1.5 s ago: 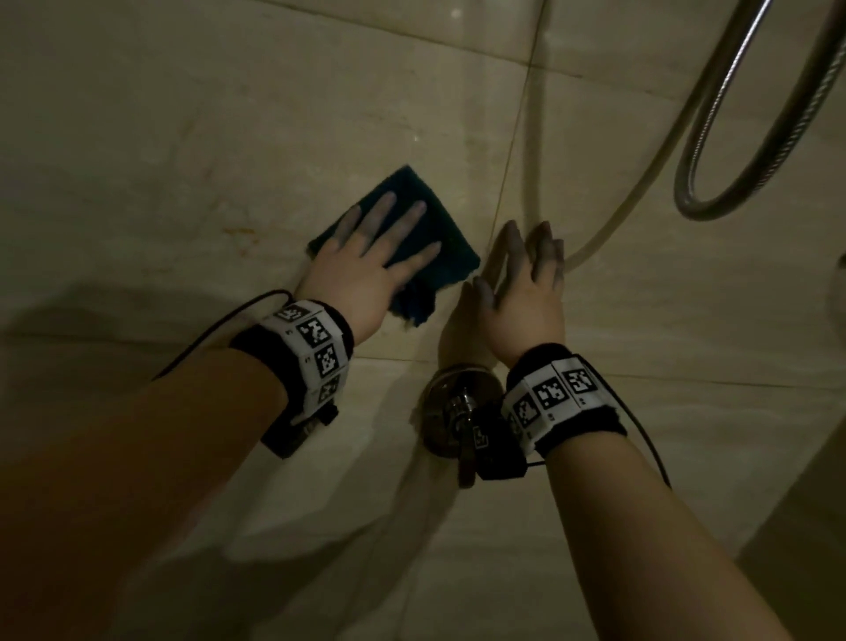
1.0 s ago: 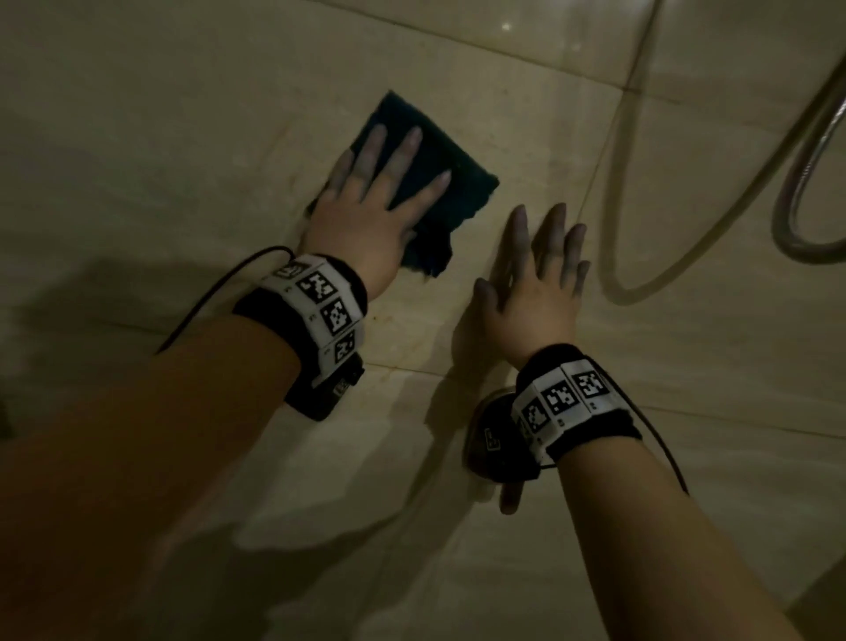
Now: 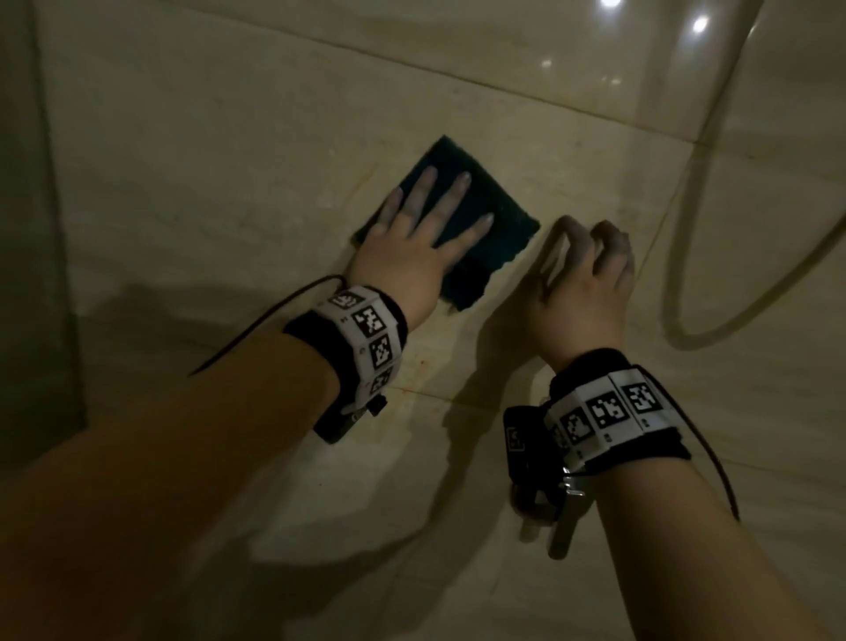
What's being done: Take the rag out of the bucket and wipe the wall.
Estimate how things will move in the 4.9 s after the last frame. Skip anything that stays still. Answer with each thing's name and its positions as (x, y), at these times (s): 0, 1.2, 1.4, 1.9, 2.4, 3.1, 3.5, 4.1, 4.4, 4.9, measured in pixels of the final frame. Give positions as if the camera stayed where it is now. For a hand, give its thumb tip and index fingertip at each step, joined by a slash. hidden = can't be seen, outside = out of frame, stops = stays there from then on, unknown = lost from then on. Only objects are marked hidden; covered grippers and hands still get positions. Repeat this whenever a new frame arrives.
dark teal rag: (448, 221) (384, 232) (382, 166) (333, 257) (342, 154) (314, 114) (265, 212) (239, 150) (203, 195) (201, 239)
left hand: (432, 256)/(493, 203) (380, 263)/(426, 216) (384, 199)/(424, 145) (342, 285)/(373, 240) (349, 192)/(386, 136) (316, 154)/(352, 93) (277, 247)/(297, 195) (240, 193)/(272, 135) (216, 235)/(227, 177) (208, 273)/(237, 220)
right hand: (541, 271)/(574, 211) (468, 226)/(502, 161) (468, 234)/(495, 171) (439, 232)/(466, 160) (419, 224)/(450, 162) (404, 209)/(430, 127) (392, 223)/(412, 137) (370, 240)/(378, 159) (329, 202)/(338, 122) (313, 205)/(323, 128)

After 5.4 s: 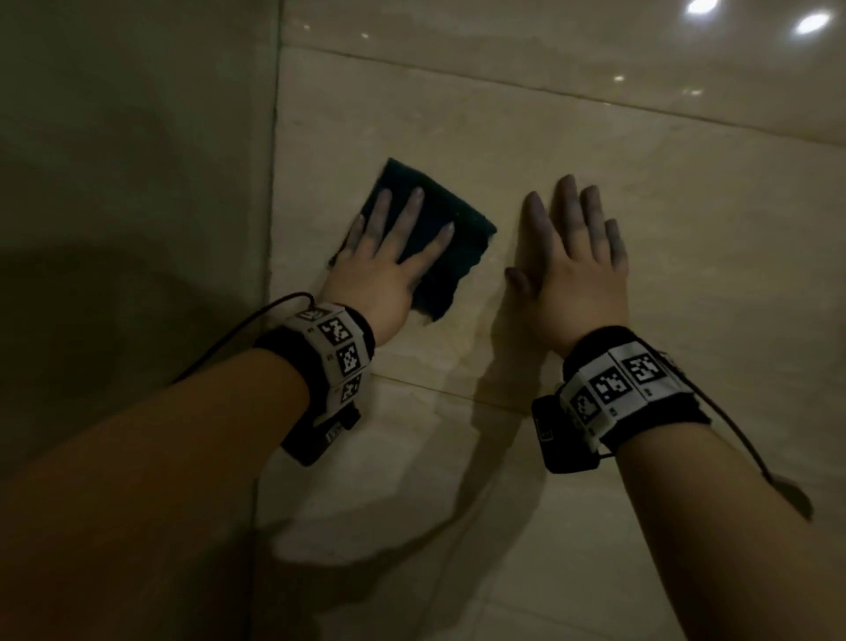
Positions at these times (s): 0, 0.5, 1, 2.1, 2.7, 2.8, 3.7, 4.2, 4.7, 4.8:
dark teal rag: (415, 238) (414, 285) (387, 316) (457, 375) (510, 322) (506, 351) (553, 391) (615, 366) (620, 427) (620, 427)
left hand: (417, 271)/(451, 215) (407, 313)/(443, 264) (387, 353)/(406, 311) (456, 412)/(486, 371) (509, 361)/(561, 312) (502, 388)/(555, 341) (544, 433)/(602, 384) (612, 403)/(681, 364) (613, 451)/(673, 431) (608, 456)/(646, 439)
right hand: (514, 261)/(538, 186) (493, 257)/(527, 186) (491, 299)/(510, 235) (555, 321)/(586, 260) (608, 337)/(645, 275) (606, 347)/(643, 284) (695, 388)/(709, 314) (770, 418)/(775, 331) (781, 459)/(786, 370) (780, 462)/(787, 374)

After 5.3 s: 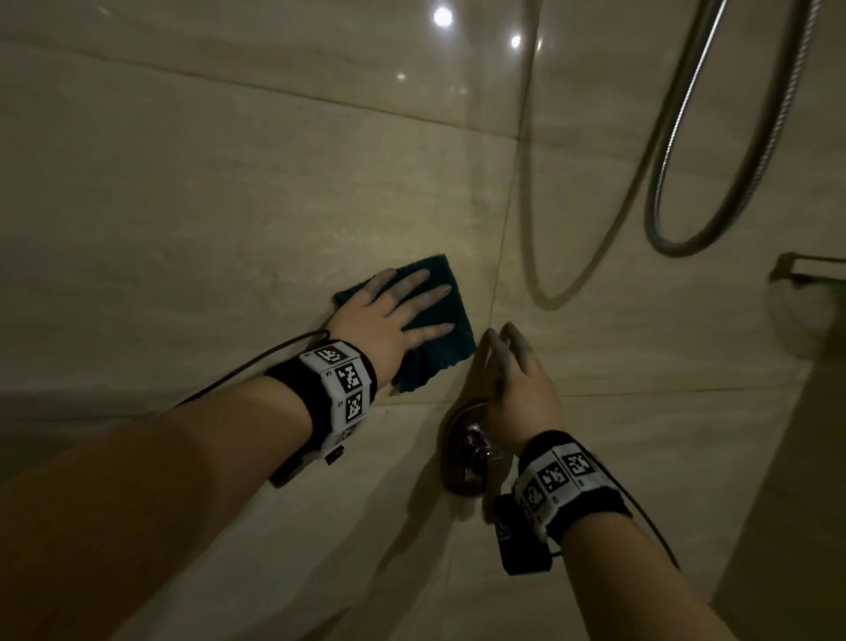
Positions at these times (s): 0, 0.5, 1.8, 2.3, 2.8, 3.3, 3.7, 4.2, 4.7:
dark teal rag: (408, 321) (398, 339) (116, 410) (266, 475) (307, 405) (290, 460) (253, 402) (224, 474) (153, 394)
left hand: (414, 345)/(451, 324) (399, 371)/(440, 322) (130, 446)/(141, 385) (224, 517)/(297, 468) (300, 432)/(347, 398) (278, 506)/(320, 448) (253, 444)/(283, 388) (233, 511)/(252, 455) (168, 431)/(174, 372)
right hand: (492, 401)/(491, 325) (487, 379)/(482, 308) (339, 396)/(369, 338) (361, 421)/(365, 365) (369, 409)/(377, 363) (364, 418)/(380, 366) (357, 421)/(375, 367) (347, 419)/(376, 368) (331, 409)/(377, 365)

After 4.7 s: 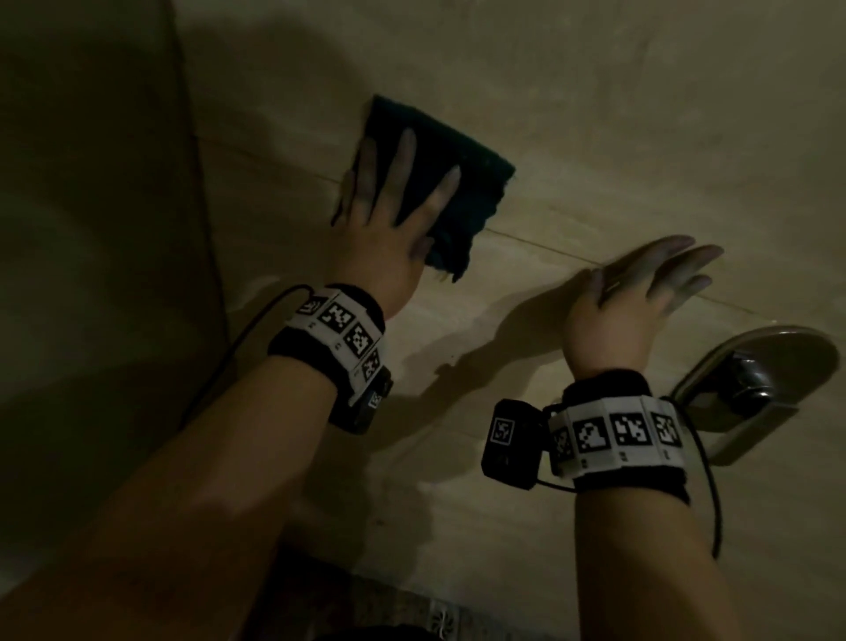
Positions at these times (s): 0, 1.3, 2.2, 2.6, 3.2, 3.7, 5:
dark teal rag: (423, 186) (442, 268) (403, 300) (408, 315) (425, 237) (413, 152) (614, 232)
left hand: (424, 233)/(450, 167) (419, 317)/(458, 248) (384, 273)/(410, 241) (379, 260)/(402, 245) (356, 170)/(365, 151) (294, 173)/(306, 75) (479, 236)/(518, 138)
right hand: (597, 269)/(680, 233) (515, 275)/(515, 261) (446, 297)/(422, 268) (451, 282)/(457, 250) (439, 296)/(423, 221) (408, 220)/(377, 127) (596, 290)/(608, 214)

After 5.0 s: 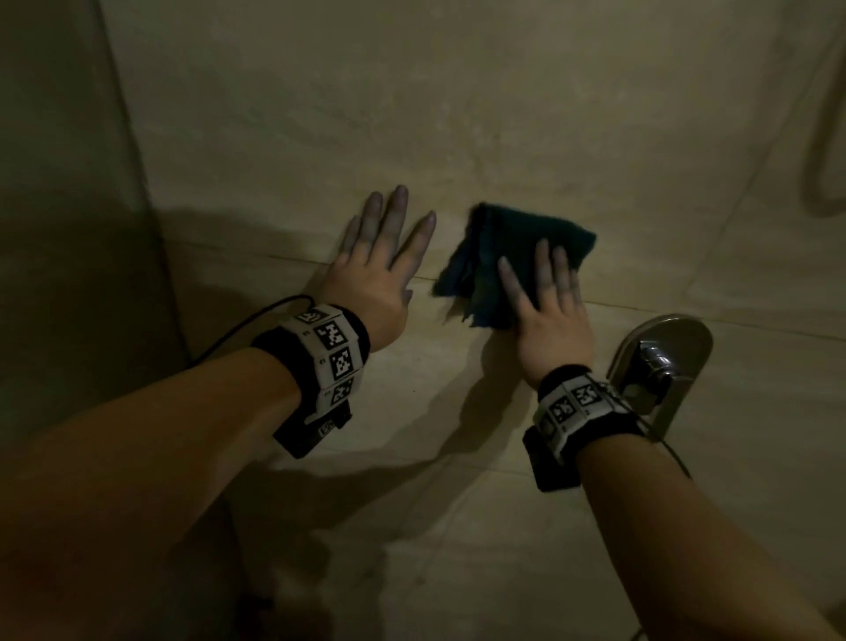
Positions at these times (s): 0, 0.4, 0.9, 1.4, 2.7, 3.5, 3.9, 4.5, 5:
dark teal rag: (516, 264) (530, 326) (587, 255) (598, 260) (560, 254) (484, 92) (408, 218) (324, 177) (328, 103)
left hand: (413, 284)/(426, 207) (449, 300)/(459, 224) (446, 324)/(456, 240) (454, 329)/(486, 255) (428, 293)/(452, 202) (355, 253)/(336, 151) (301, 251)/(266, 160) (261, 257)/(216, 174) (281, 209)/(236, 106)
right hand: (516, 312)/(506, 252) (537, 373)/(526, 315) (558, 298)/(582, 246) (568, 298)/(599, 244) (551, 302)/(565, 235) (472, 165)/(466, 69) (414, 266)/(383, 198) (332, 230)/(290, 157) (338, 162)/(300, 74)

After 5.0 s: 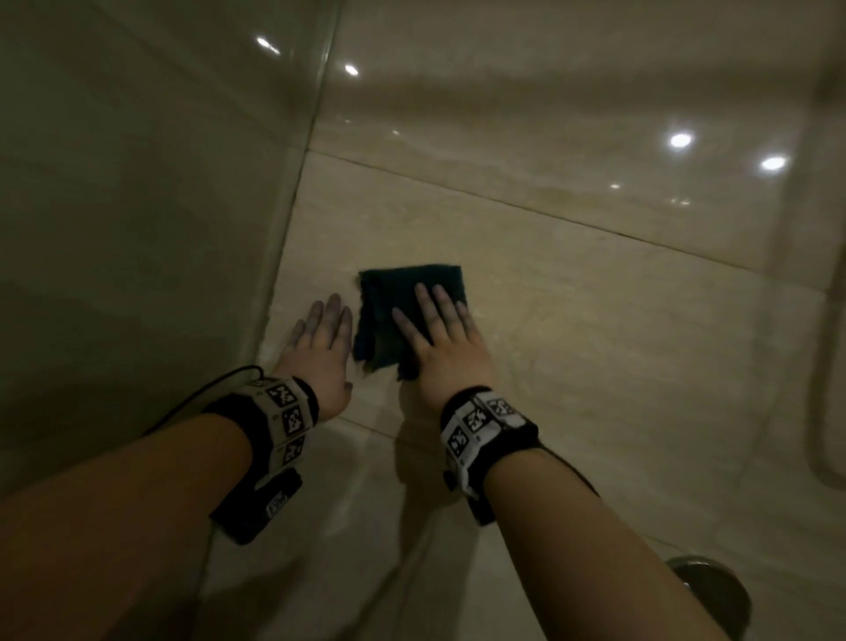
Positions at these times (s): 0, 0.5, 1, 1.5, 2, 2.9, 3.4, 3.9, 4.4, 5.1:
dark teal rag: (410, 319) (466, 239) (496, 283) (562, 280) (649, 297) (730, 306) (717, 364) (723, 385) (706, 408) (713, 440)
left hand: (353, 381)/(345, 307) (385, 344)/(387, 265) (422, 345)/(427, 266) (469, 345)/(480, 264) (518, 367)/(538, 289) (566, 394)/(599, 321) (646, 364)/(638, 311) (687, 361)/(670, 324) (686, 366)/(655, 349) (689, 384)/(657, 371)
right hand: (406, 357)/(396, 298) (442, 285)/(450, 221) (484, 326)/(482, 265) (534, 326)/(547, 263) (626, 341)/(638, 280) (699, 344)/(727, 292) (703, 397)/(706, 347) (787, 369)/(783, 339) (777, 367)/(761, 349) (787, 401)/(771, 387)

